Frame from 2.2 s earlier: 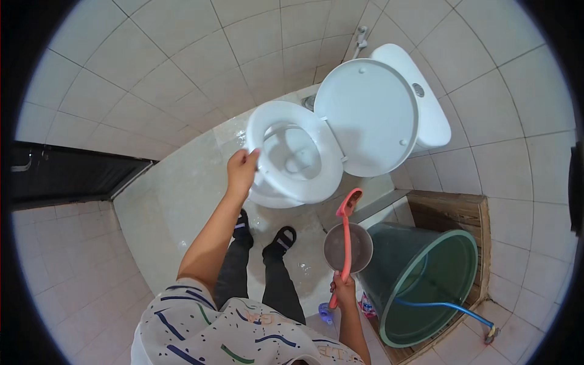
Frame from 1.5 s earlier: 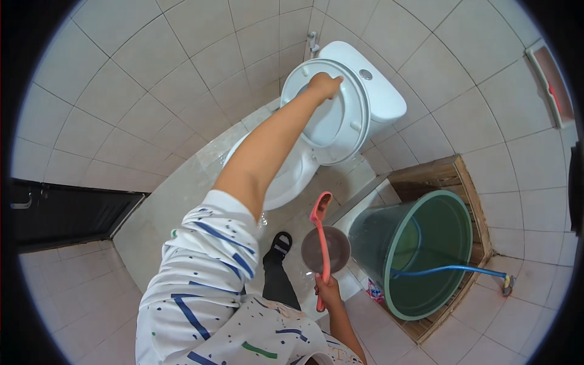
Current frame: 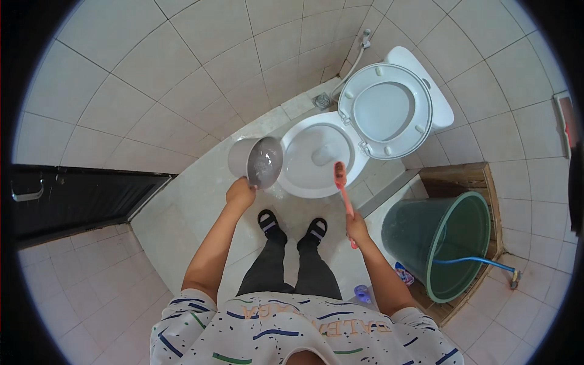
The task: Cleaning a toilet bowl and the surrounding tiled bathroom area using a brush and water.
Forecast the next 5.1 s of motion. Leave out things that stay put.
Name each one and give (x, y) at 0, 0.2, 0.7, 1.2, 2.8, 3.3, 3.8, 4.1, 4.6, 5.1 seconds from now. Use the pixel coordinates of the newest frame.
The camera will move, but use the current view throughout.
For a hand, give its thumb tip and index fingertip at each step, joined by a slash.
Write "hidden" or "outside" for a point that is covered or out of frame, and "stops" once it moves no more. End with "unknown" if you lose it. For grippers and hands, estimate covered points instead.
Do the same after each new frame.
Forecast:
pink toilet brush: (347, 203) (321, 204) (321, 180) (302, 190) (352, 143) (355, 158) (331, 183) (313, 179) (318, 162) (317, 187)
gray water dipper: (256, 163) (259, 145) (256, 140) (245, 171) (251, 183) (255, 191) (258, 172) (257, 165) (255, 172) (252, 170)
left hand: (254, 187)/(247, 185) (253, 170)/(247, 167) (251, 161)/(245, 168) (247, 192)/(246, 199) (255, 205)/(254, 211) (257, 215)/(257, 220) (258, 199)/(256, 203) (256, 192)/(259, 195) (254, 199)/(257, 202) (253, 198)/(257, 200)
right hand: (347, 213)/(347, 217) (324, 215)/(326, 220) (320, 188)/(325, 193) (309, 201)/(313, 206) (363, 152)/(365, 152) (365, 167)/(367, 168) (330, 193)/(334, 195) (319, 192)/(323, 195) (320, 174)/(326, 178) (325, 195)/(330, 202)

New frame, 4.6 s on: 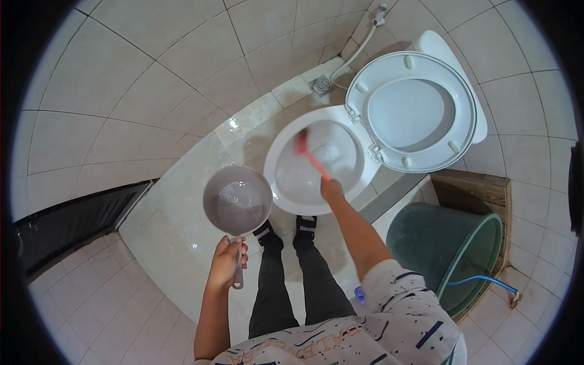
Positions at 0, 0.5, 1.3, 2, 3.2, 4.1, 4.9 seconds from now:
pink toilet brush: (317, 165) (316, 199) (300, 156) (364, 133) (385, 200) (308, 227) (297, 167)
gray water dipper: (237, 203) (234, 201) (226, 205) (229, 211) (252, 212) (168, 231) (175, 233)
left hand: (239, 239)/(243, 242) (238, 239)/(243, 240) (233, 243)/(237, 245) (234, 249)/(238, 251) (250, 252)/(253, 254) (173, 263)/(177, 264) (184, 265)/(186, 268)
right hand: (319, 180)/(326, 184) (326, 210)/(331, 216) (319, 158)/(327, 161) (378, 147)/(383, 145) (392, 216)/(398, 219) (316, 246)/(323, 249) (306, 178)/(316, 179)

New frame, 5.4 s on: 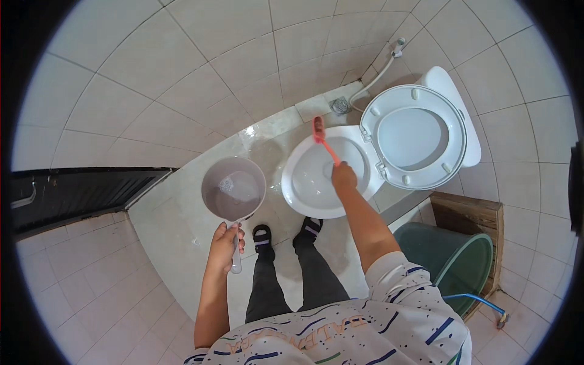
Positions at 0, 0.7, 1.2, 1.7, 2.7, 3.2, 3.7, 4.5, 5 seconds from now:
pink toilet brush: (331, 153) (328, 170) (300, 192) (311, 207) (323, 205) (311, 207) (313, 206) (348, 207) (354, 199)
gray water dipper: (234, 191) (257, 172) (256, 180) (256, 189) (257, 205) (251, 211) (262, 198) (353, 176) (271, 174)
left hand: (236, 226)/(239, 228) (257, 207)/(259, 210) (255, 210)/(256, 214) unknown
right hand: (335, 164)/(341, 168) (342, 183)/(348, 185) (303, 201)/(306, 205) (316, 217)/(322, 220) (329, 215)/(331, 219) (319, 215)/(325, 218) (323, 214)/(328, 218) (349, 210)/(352, 218) (351, 211)/(352, 214)

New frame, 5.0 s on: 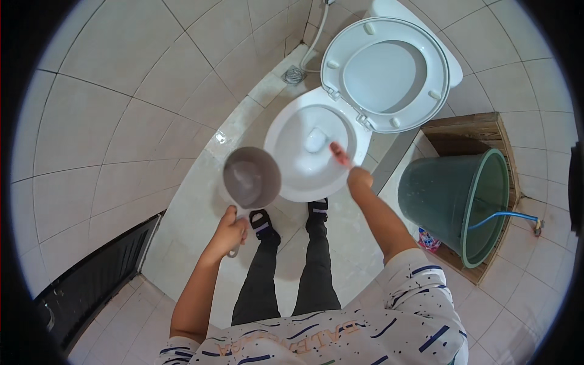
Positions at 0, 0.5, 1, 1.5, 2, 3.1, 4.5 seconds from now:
pink toilet brush: (349, 164) (329, 177) (301, 147) (291, 148) (295, 150) (321, 146) (329, 122)
gray water dipper: (251, 180) (212, 192) (229, 185) (243, 177) (250, 181) (238, 199) (256, 194)
left hand: (248, 221)/(244, 216) (215, 232)/(211, 230) (230, 226)/(226, 225) (244, 219)/(239, 219) (250, 223)/(245, 224) (243, 241)/(237, 242) (262, 235)/(258, 232)
right hand: (351, 177)/(353, 179) (331, 186)/(334, 191) (292, 153)/(293, 162) (282, 157)/(286, 165) (288, 157)/(291, 164) (315, 156)/(310, 165) (352, 128)/(356, 125)

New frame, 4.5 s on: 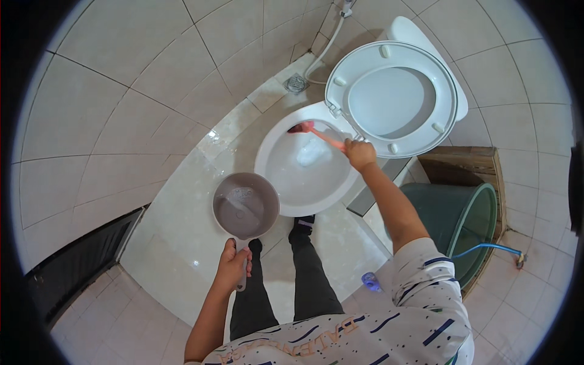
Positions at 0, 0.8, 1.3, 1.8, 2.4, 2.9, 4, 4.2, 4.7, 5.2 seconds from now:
pink toilet brush: (327, 139) (342, 180) (337, 167) (325, 170) (307, 174) (305, 172) (294, 174) (286, 198) (288, 206) (304, 209)
gray water dipper: (245, 207) (237, 203) (233, 208) (234, 212) (229, 207) (233, 206) (211, 209) (213, 210) (214, 215) (226, 217)
left hand: (247, 250)/(244, 247) (241, 246)/(237, 244) (235, 252)/(234, 248) (241, 251)/(239, 248) (240, 246)/(238, 243) (242, 247)/(240, 240) (218, 251)/(214, 250) (217, 252)/(213, 251) (212, 257)/(207, 255) (223, 257)/(219, 255)
right hand: (350, 148)/(353, 146) (346, 196)/(352, 202) (341, 175)/(345, 178) (330, 169)/(340, 170) (312, 179)/(316, 187) (311, 183)/(309, 201) (294, 189)/(294, 197) (290, 217)/(296, 220) (298, 223)/(300, 227) (311, 224)/(313, 227)

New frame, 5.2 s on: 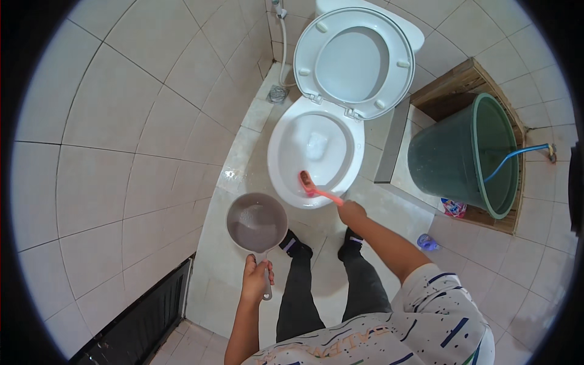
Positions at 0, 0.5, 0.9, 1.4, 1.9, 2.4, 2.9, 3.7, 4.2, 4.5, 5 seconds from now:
pink toilet brush: (329, 196) (335, 139) (300, 186) (296, 183) (303, 182) (364, 147) (387, 151) (362, 161) (319, 136) (294, 180) (296, 185)
gray water dipper: (256, 224) (298, 231) (278, 230) (252, 228) (238, 211) (252, 212) (314, 200) (332, 103) (232, 119) (217, 148) (222, 155)
left hand: (266, 261)/(262, 261) (305, 268)/(301, 269) (288, 268)/(282, 269) (259, 267)/(255, 266) (241, 253)/(236, 255) (257, 253)/(253, 253) (317, 246)/(313, 247) (326, 143)/(317, 128) (229, 156)/(229, 156) (211, 181)/(211, 181) (214, 191)/(213, 190)
right hand: (341, 207)/(344, 209) (346, 149)/(347, 151) (302, 193)/(304, 203) (300, 197)/(302, 199) (308, 193)/(312, 193) (380, 164)/(383, 163) (400, 163)/(405, 166) (367, 169)/(365, 177) (316, 145)/(316, 150) (293, 191)/(296, 194) (300, 199)/(304, 201)

